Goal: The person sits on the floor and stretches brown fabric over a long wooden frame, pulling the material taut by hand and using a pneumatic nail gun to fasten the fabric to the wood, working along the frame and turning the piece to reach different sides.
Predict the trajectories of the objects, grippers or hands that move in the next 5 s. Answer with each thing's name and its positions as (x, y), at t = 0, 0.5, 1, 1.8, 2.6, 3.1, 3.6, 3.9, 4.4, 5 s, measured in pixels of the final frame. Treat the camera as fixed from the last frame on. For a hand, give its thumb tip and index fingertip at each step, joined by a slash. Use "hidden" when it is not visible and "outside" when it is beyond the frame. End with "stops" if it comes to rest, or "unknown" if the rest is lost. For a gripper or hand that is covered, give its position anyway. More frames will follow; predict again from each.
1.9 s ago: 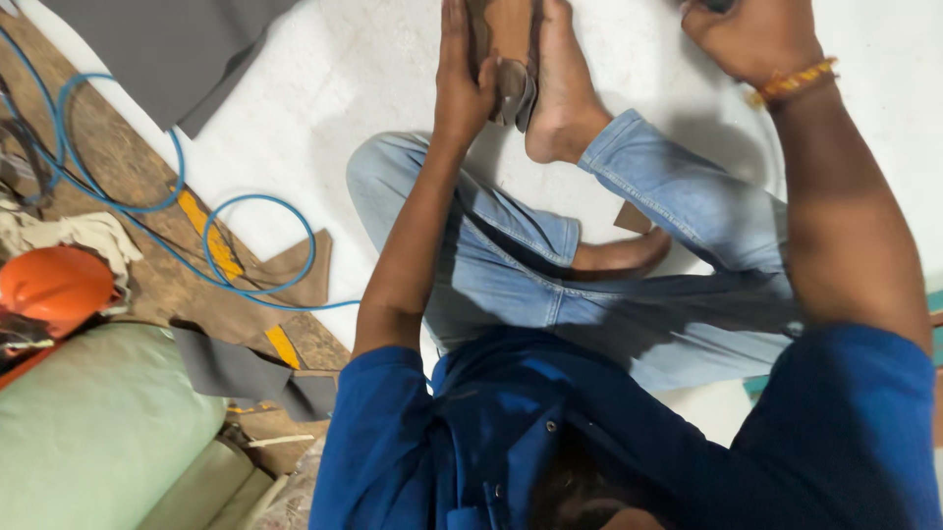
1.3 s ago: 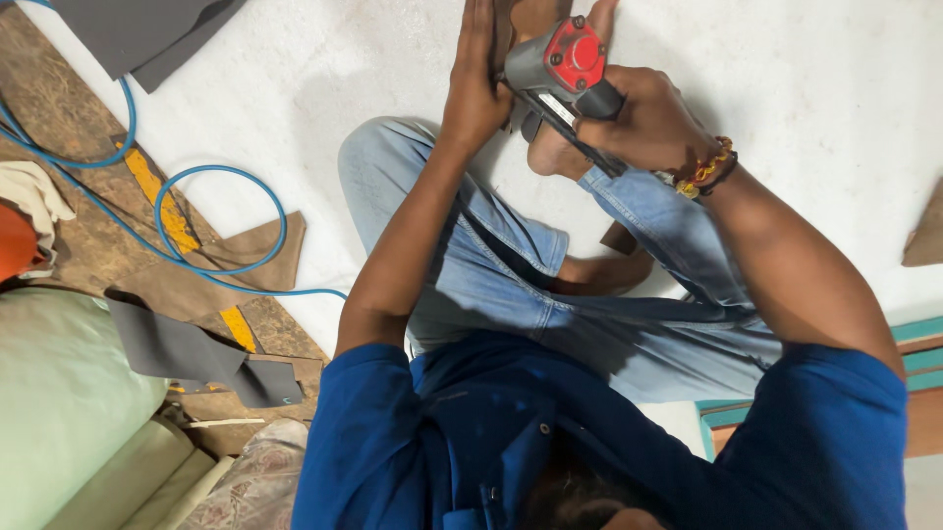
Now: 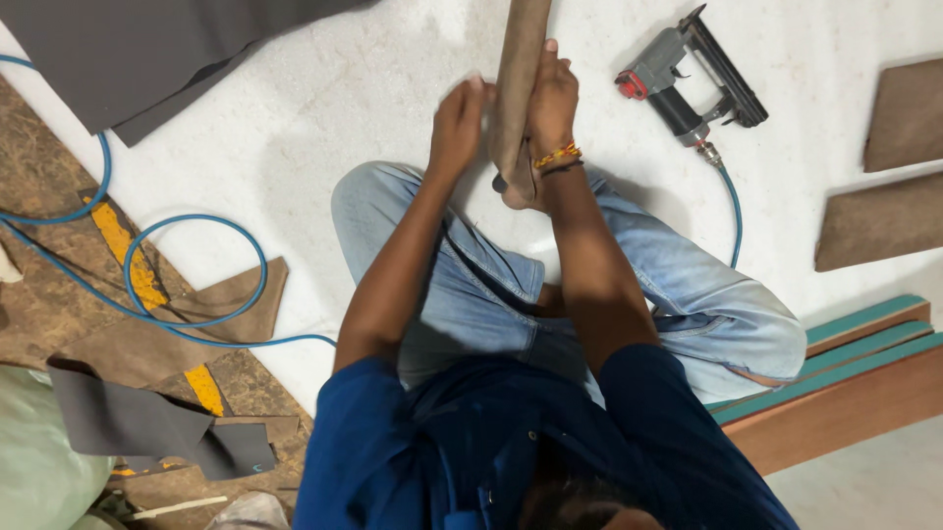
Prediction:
wooden board wrapped in brown fabric: (520, 66) (517, 111) (503, 92) (481, 71) (486, 69) (500, 60) (496, 72) (509, 57) outside (551, 162)
grey and red pneumatic nail gun: (690, 81) (690, 81) (690, 81) (706, 91) (548, 52) (511, 89) (579, 59) (692, 98) (699, 120) (699, 120)
right hand: (557, 29)/(527, 64) (552, 54)/(523, 69) (537, 54)/(513, 64) (633, 72)/(654, 56) (575, 96)/(573, 63) (541, 131)/(530, 95) (594, 106)/(610, 65) (675, 129)/(682, 105) (533, 45)/(551, 5) (533, 114)/(539, 76)

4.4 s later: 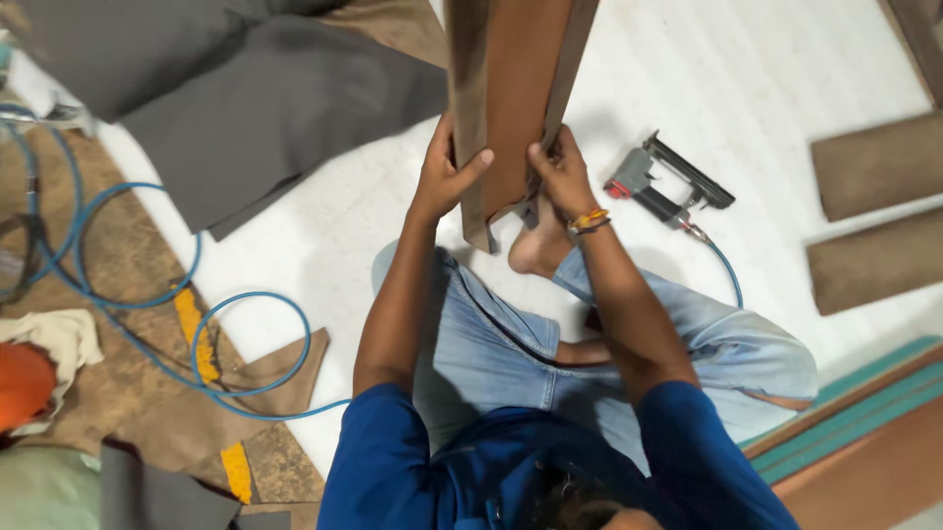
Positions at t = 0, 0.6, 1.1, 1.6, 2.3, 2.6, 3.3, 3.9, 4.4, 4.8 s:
wooden board wrapped in brown fabric: (516, 81) (553, 222) (560, 335) (552, 352) (540, 348) (465, 303) (518, 207) (517, 181) (500, 184) (508, 187)
grey and red pneumatic nail gun: (666, 180) (666, 180) (666, 180) (666, 180) (666, 180) (666, 180) (666, 180) (676, 179) (645, 143) (626, 192)
left hand: (487, 158)/(470, 107) (527, 301)/(504, 214) (636, 488)/(657, 441) outside/(629, 486) (550, 426)/(559, 325) (471, 332)/(458, 233) (559, 191)/(536, 141) (550, 121)/(502, 96) (540, 99)/(486, 78) (550, 92)/(503, 82)
right hand: (530, 148)/(542, 122) (536, 195)/(538, 169) (611, 400)/(581, 331) outside/(664, 513) (536, 367)/(553, 354) (484, 285)/(497, 261) (539, 178)/(543, 179) (601, 166)/(629, 164) (634, 166)/(650, 155) (599, 231)/(611, 213)

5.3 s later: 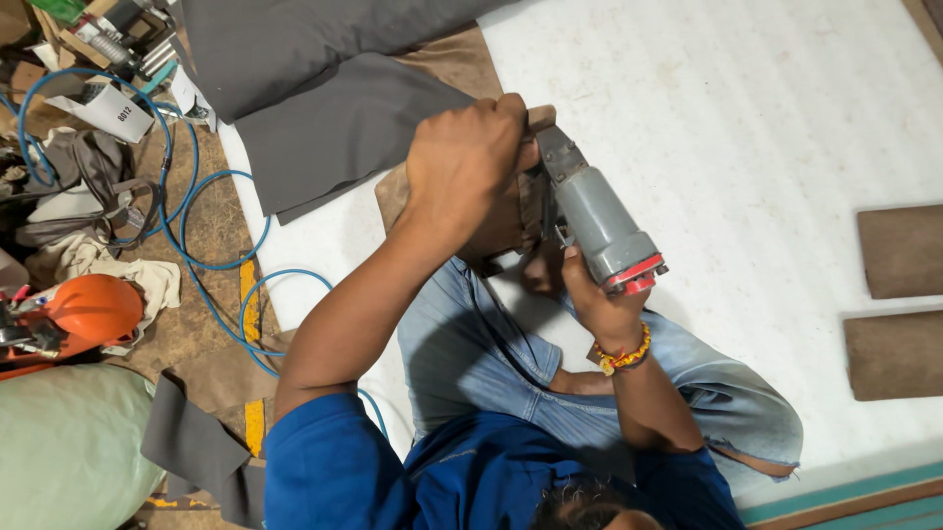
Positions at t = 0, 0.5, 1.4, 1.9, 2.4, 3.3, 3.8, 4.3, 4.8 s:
wooden board wrapped in brown fabric: (501, 206) (482, 200) (587, 202) (591, 237) (512, 190) (458, 203) (480, 203) stops
grey and red pneumatic nail gun: (597, 218) (644, 176) (724, 281) (724, 281) (724, 281) (674, 239) (660, 173) (565, 193) (572, 186)
left hand: (532, 152)/(501, 125) (521, 122)/(485, 21) (583, 257)/(557, 151) (583, 171)/(608, 140) (505, 207)/(532, 112) (422, 231)/(429, 120) (440, 218)/(476, 124) (438, 199)/(464, 155) (434, 198)/(458, 161)
right hand: (568, 252)/(579, 243) (620, 212)/(645, 193) (670, 169)/(618, 165) (670, 175)/(638, 172) (552, 121)/(532, 112) (657, 289)/(681, 265) (645, 217)/(656, 205) (563, 235)/(564, 217) (564, 234)/(571, 192)

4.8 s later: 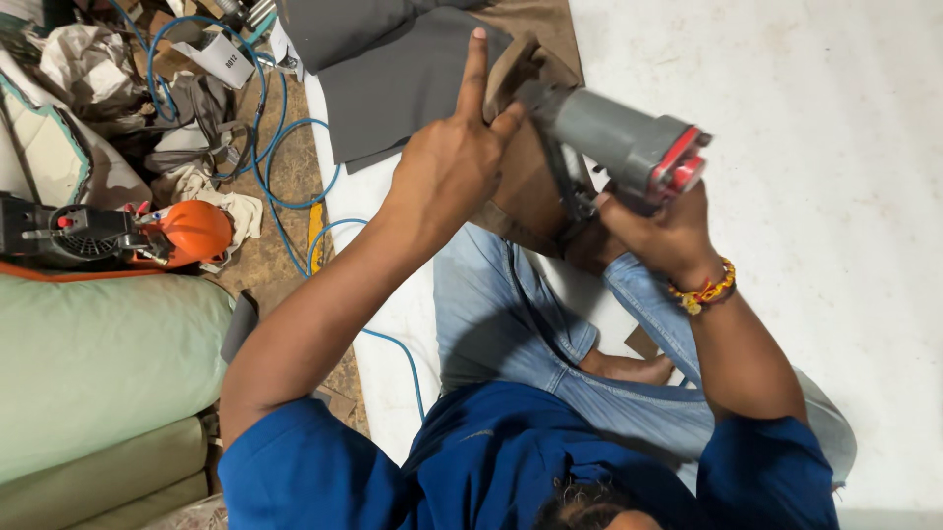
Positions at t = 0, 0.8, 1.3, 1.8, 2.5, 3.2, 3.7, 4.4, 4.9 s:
wooden board wrapped in brown fabric: (523, 162) (532, 161) (539, 157) (576, 177) (574, 139) (547, 121) (527, 118) (533, 128) (541, 135)
grey and red pneumatic nail gun: (616, 147) (735, 96) (789, 233) (773, 237) (731, 248) (731, 248) (731, 248) (784, 245) (729, 158)
left hand: (475, 151)/(503, 114) (495, 167)/(545, 94) (489, 182)/(561, 145) (556, 296)/(595, 198) (549, 219)/(562, 160) (505, 211)/(516, 157) (495, 183)/(477, 112) (500, 147)/(486, 86) (516, 150)/(500, 91)
right hand: (604, 200)/(618, 156) (717, 157)/(759, 116) (726, 228)/(759, 209) (564, 266)/(550, 236) (582, 246)/(568, 282) (559, 209)/(544, 227) (532, 191)/(522, 182) (740, 272)/(799, 254) (724, 212)/(748, 178)

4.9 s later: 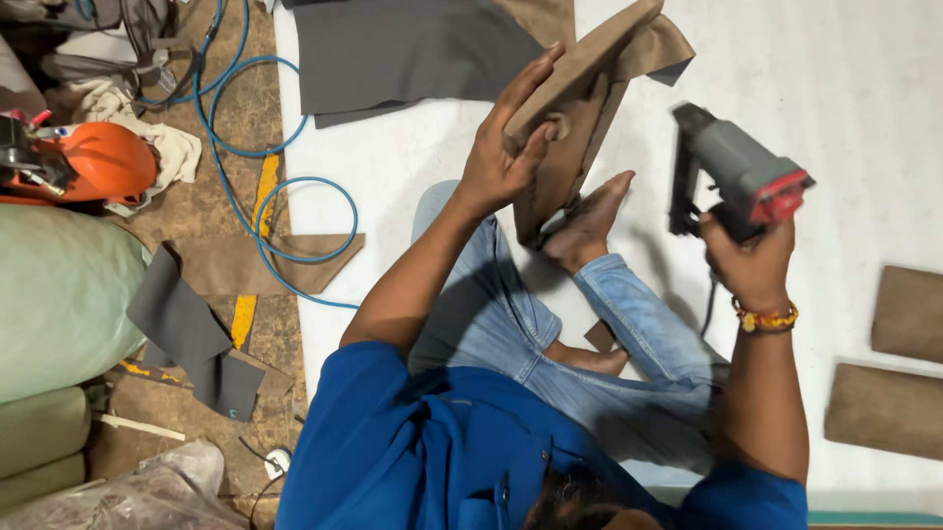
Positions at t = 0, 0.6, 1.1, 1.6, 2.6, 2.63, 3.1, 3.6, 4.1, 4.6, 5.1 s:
wooden board wrapped in brown fabric: (578, 118) (600, 102) (590, 96) (545, 100) (553, 107) (555, 105) (661, 174) (642, 201) (566, 71) (618, 118) (630, 113)
grey and red pneumatic nail gun: (732, 174) (645, 214) (637, 196) (665, 181) (747, 144) (758, 152) (705, 265) (726, 274) stops
left hand: (549, 128)/(546, 64) (579, 130)/(578, 64) (563, 122)/(520, 38) (509, 112)/(518, 74) (516, 130)/(533, 100) (522, 132)/(530, 96) (600, 233)/(617, 157) (596, 239)/(601, 176) (371, 87)/(401, 63) (539, 150)/(549, 72) (575, 167)/(591, 113)
right hand: (706, 224)/(731, 197) (622, 262)/(632, 240) (617, 242)/(626, 220) (635, 226)/(645, 202) (715, 191)/(758, 168) (721, 200)/(761, 177) (710, 250)/(723, 236) (849, 181)/(837, 123) (750, 156)/(782, 119) (675, 82)/(695, 48) (695, 125)/(742, 91)

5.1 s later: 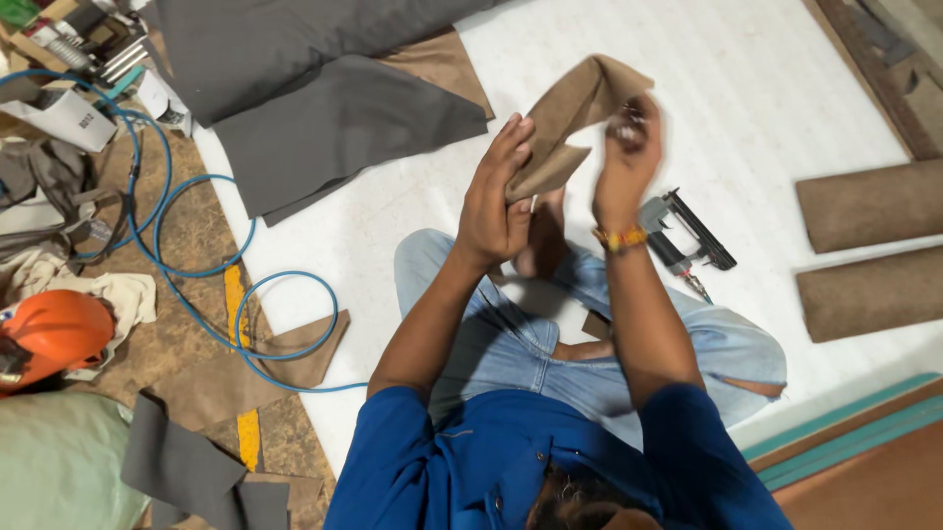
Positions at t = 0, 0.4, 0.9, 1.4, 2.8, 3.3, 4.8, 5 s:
wooden board wrapped in brown fabric: (560, 132) (568, 138) (540, 141) (545, 128) (525, 135) (531, 129) (513, 111) (520, 112)
grey and red pneumatic nail gun: (681, 236) (681, 236) (681, 236) (681, 236) (681, 236) (681, 236) (563, 212) (563, 214)
left hand: (530, 189)/(528, 142) (515, 204)/(518, 164) (507, 199)/(508, 158) (499, 198)/(509, 160) (501, 197)/(494, 185) (499, 187)/(481, 135) (485, 160)/(458, 115) (483, 163)/(462, 116)
right hand: (608, 124)/(635, 88) (553, 179)/(530, 168) (556, 146)/(535, 146) (581, 205)/(550, 251) (514, 208)/(499, 204) (518, 212)/(504, 207) (559, 247)/(565, 231) (559, 249)/(562, 235)

